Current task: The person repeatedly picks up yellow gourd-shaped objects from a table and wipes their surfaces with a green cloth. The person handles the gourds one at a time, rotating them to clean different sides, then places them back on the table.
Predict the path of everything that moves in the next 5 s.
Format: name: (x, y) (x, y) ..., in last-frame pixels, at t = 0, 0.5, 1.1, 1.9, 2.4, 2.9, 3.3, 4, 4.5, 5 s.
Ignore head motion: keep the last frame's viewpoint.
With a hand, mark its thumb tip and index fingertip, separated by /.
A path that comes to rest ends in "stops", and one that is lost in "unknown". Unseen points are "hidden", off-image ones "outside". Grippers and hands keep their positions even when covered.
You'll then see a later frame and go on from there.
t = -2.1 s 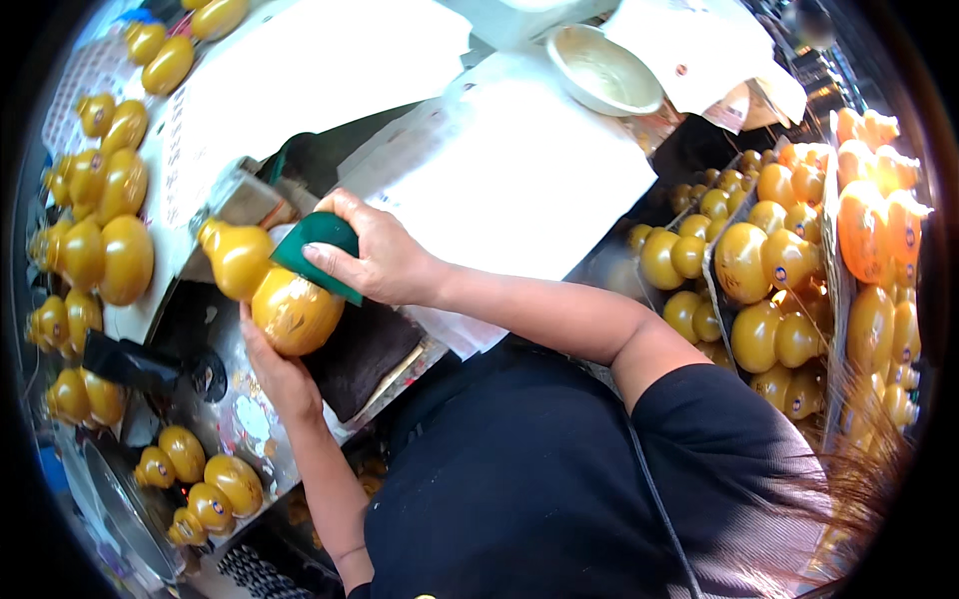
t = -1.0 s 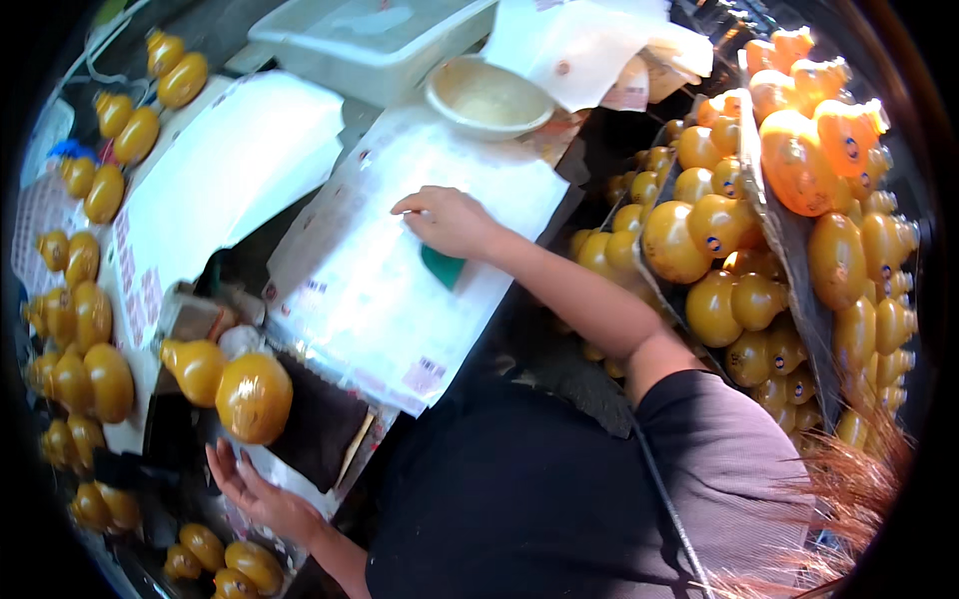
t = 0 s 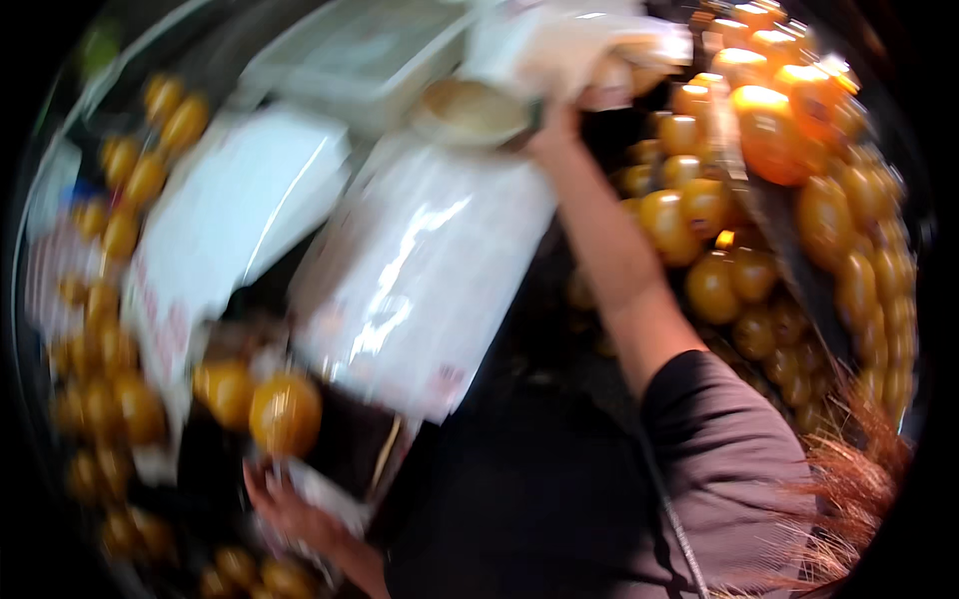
flat green squeegee: (532, 120) (352, 320) (342, 291) (318, 343) (298, 375) (314, 372) stops
small round blue decal: hidden (292, 318) (295, 315) (237, 358) (230, 401) stops
white paper sheet with red logo: (547, 45) (519, 50) stops
left hand: (264, 481)/(247, 462) (284, 497)/(264, 480) (287, 488)/(272, 471) (239, 446)/(224, 426) (230, 408)/(212, 392) (232, 404)/(216, 390) (224, 403)/(216, 386) stops
right hand: (551, 78)/(549, 86) (305, 306)/(294, 309) (302, 322)/(289, 311) (244, 354)/(250, 352) (228, 389)/(231, 367) (232, 386)/(249, 368) (230, 385)/(247, 370) (231, 391)/(246, 373) (230, 393)/(248, 368) (227, 383)/(247, 379)

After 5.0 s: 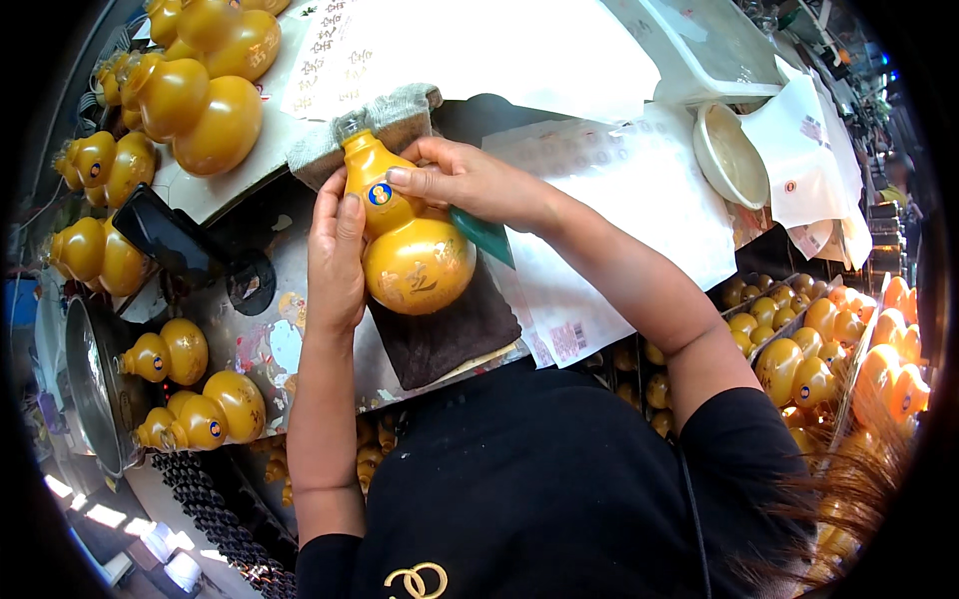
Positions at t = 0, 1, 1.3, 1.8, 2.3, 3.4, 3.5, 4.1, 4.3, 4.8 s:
flat green squeegee: (484, 235) (468, 216) (472, 238) (477, 229) (377, 208) (420, 133) (412, 146) (411, 169) (413, 210) (423, 226)
left hand: (355, 193)/(360, 166) (381, 198)/(367, 166) (350, 174)/(374, 165) (341, 177)/(369, 164) (354, 201)/(369, 164) (383, 197)/(378, 168) (383, 198)/(377, 169) (350, 181)/(382, 167) stops
right hand: (391, 174)/(396, 185) (366, 167)/(395, 194) (372, 178)/(410, 185) (388, 163)/(404, 188) (418, 205)/(389, 198) (415, 137)/(416, 104) (403, 152)/(404, 115) (421, 184)/(408, 160) (437, 210)/(420, 210) (448, 225)/(432, 223)

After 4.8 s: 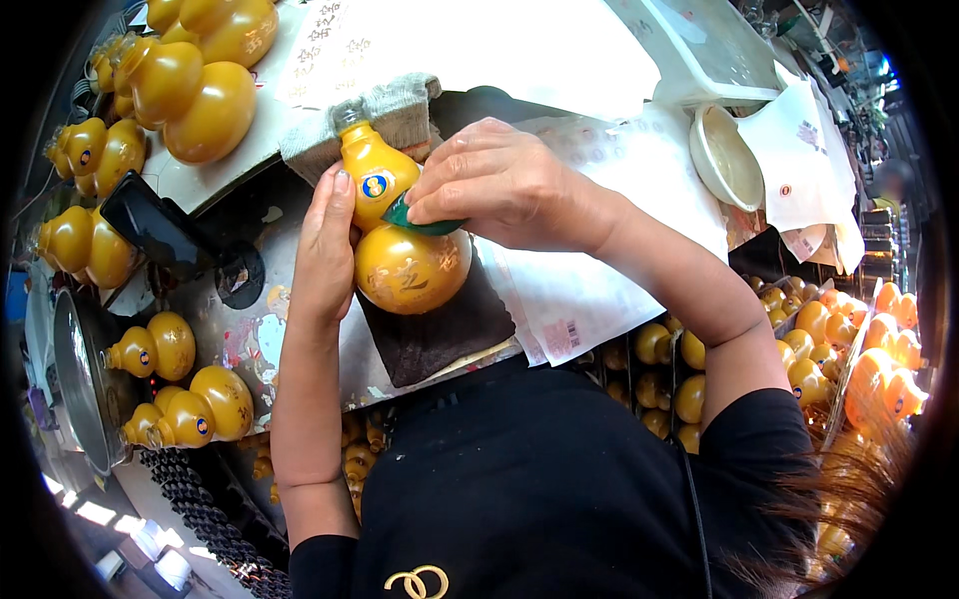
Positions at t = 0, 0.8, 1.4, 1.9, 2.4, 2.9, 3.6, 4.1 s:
yellow gourd-shaped bottle: (399, 228) (398, 224) (400, 229) (293, 478) (330, 554) (292, 537) (297, 509) (305, 499)
flat green squeegee: (420, 219) (407, 156) (422, 254) (461, 200) (325, 410) (331, 455) (322, 453) (315, 441)
small round blue decal: (375, 186) (383, 191) (390, 194) (311, 482) (330, 558) hidden hidden hidden
left hand: (338, 171)/(371, 158) (378, 196)/(372, 157) (318, 165)/(358, 153) (268, 480)/(238, 445) (317, 571)/(312, 573) (287, 543)/(287, 549) (294, 516)/(292, 522) (289, 491)/(286, 494)
right hand: (445, 218)/(429, 216) (390, 158)/(388, 128) (440, 240)/(412, 231) (462, 181)/(444, 153) (314, 410)/(300, 394) (327, 453)/(315, 444) (318, 452)/(310, 439) (319, 451)/(313, 434)

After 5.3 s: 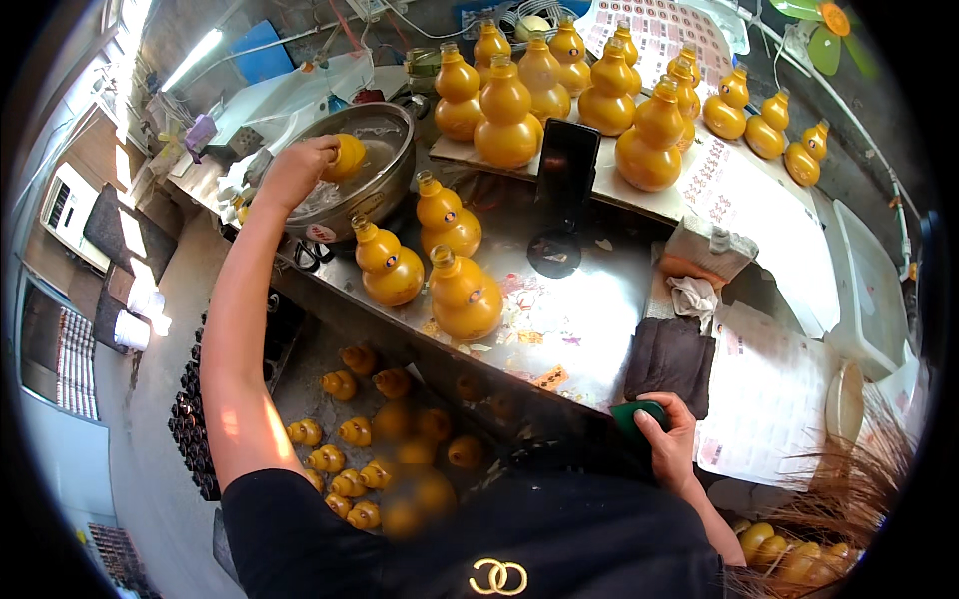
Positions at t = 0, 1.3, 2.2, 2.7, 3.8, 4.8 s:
yellow gourd-shaped bottle: (339, 156) (526, 165) (662, 274) (680, 297) (683, 301) (694, 308)
flat green squeegee: (637, 418) (691, 449) (696, 511) (704, 522) (766, 383) (718, 407)
clear barcode decal: hidden (731, 460) (713, 468) (726, 484) (740, 356) (708, 343)
left hand: (326, 161)/(332, 155) (535, 53)/(536, 46) (653, 240)/(639, 211) (692, 291)/(663, 261) (665, 354)/(673, 294) (696, 321)/(678, 284)
right hand: (637, 418)/(640, 404) (703, 395)/(690, 402) (710, 457)/(698, 467) (718, 490)/(720, 494) (716, 355)/(692, 305) (720, 334)/(699, 325)

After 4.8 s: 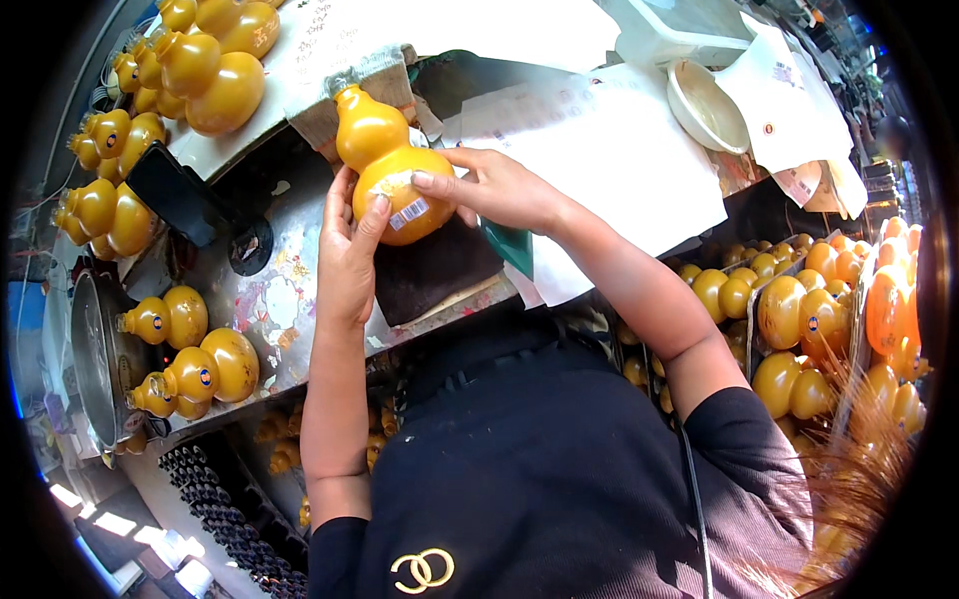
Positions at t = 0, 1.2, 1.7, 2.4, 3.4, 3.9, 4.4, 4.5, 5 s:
flat green squeegee: (509, 244) (511, 256) (512, 250) (511, 254) (480, 211) (460, 223) (491, 216) (490, 213) (494, 242)
left hand: (383, 195)/(356, 163) (398, 215)/(357, 172) (393, 214)/(356, 173) (392, 214)/(353, 172) (349, 198)/(359, 170) (369, 190)/(346, 159) stops
right hand: (419, 184)/(419, 176) (425, 200)/(421, 175) (427, 191)/(421, 180) (426, 209)/(424, 166) (467, 223)/(477, 198) (459, 220)/(452, 206) (395, 185)/(422, 157) (395, 178)/(426, 154) (417, 187)/(428, 153)

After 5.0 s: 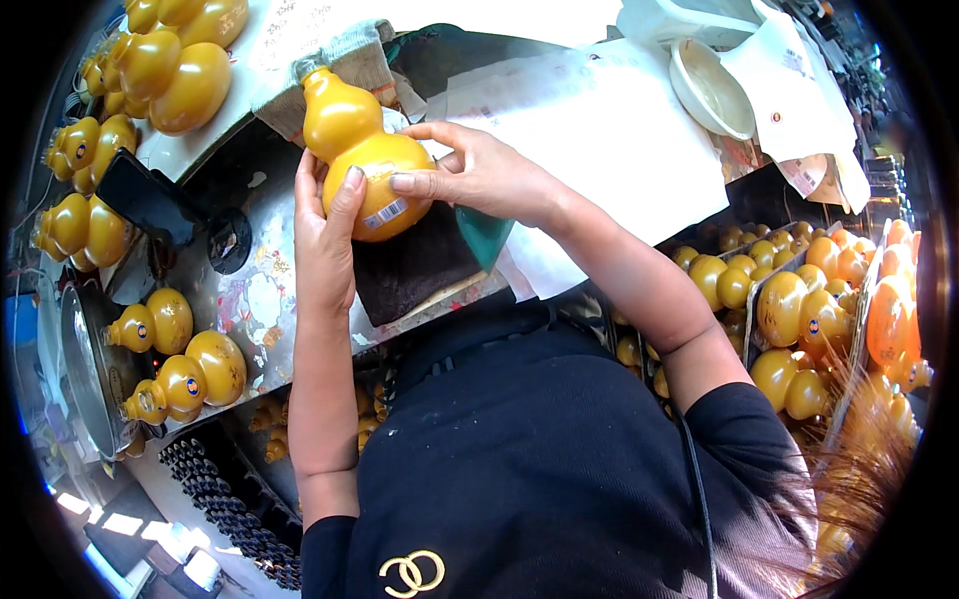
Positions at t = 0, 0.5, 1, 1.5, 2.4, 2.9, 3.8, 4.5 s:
flat green squeegee: (482, 235) (484, 214) (481, 225) (477, 224) (412, 150) (352, 188) (404, 148) (380, 217)
right hand: (396, 181)/(410, 138) (388, 152)/(402, 147) (387, 157)/(405, 155) (375, 160)/(406, 160) (413, 149)/(399, 123) (392, 191)/(360, 188) (396, 148)/(403, 115) (411, 244)/(387, 235)

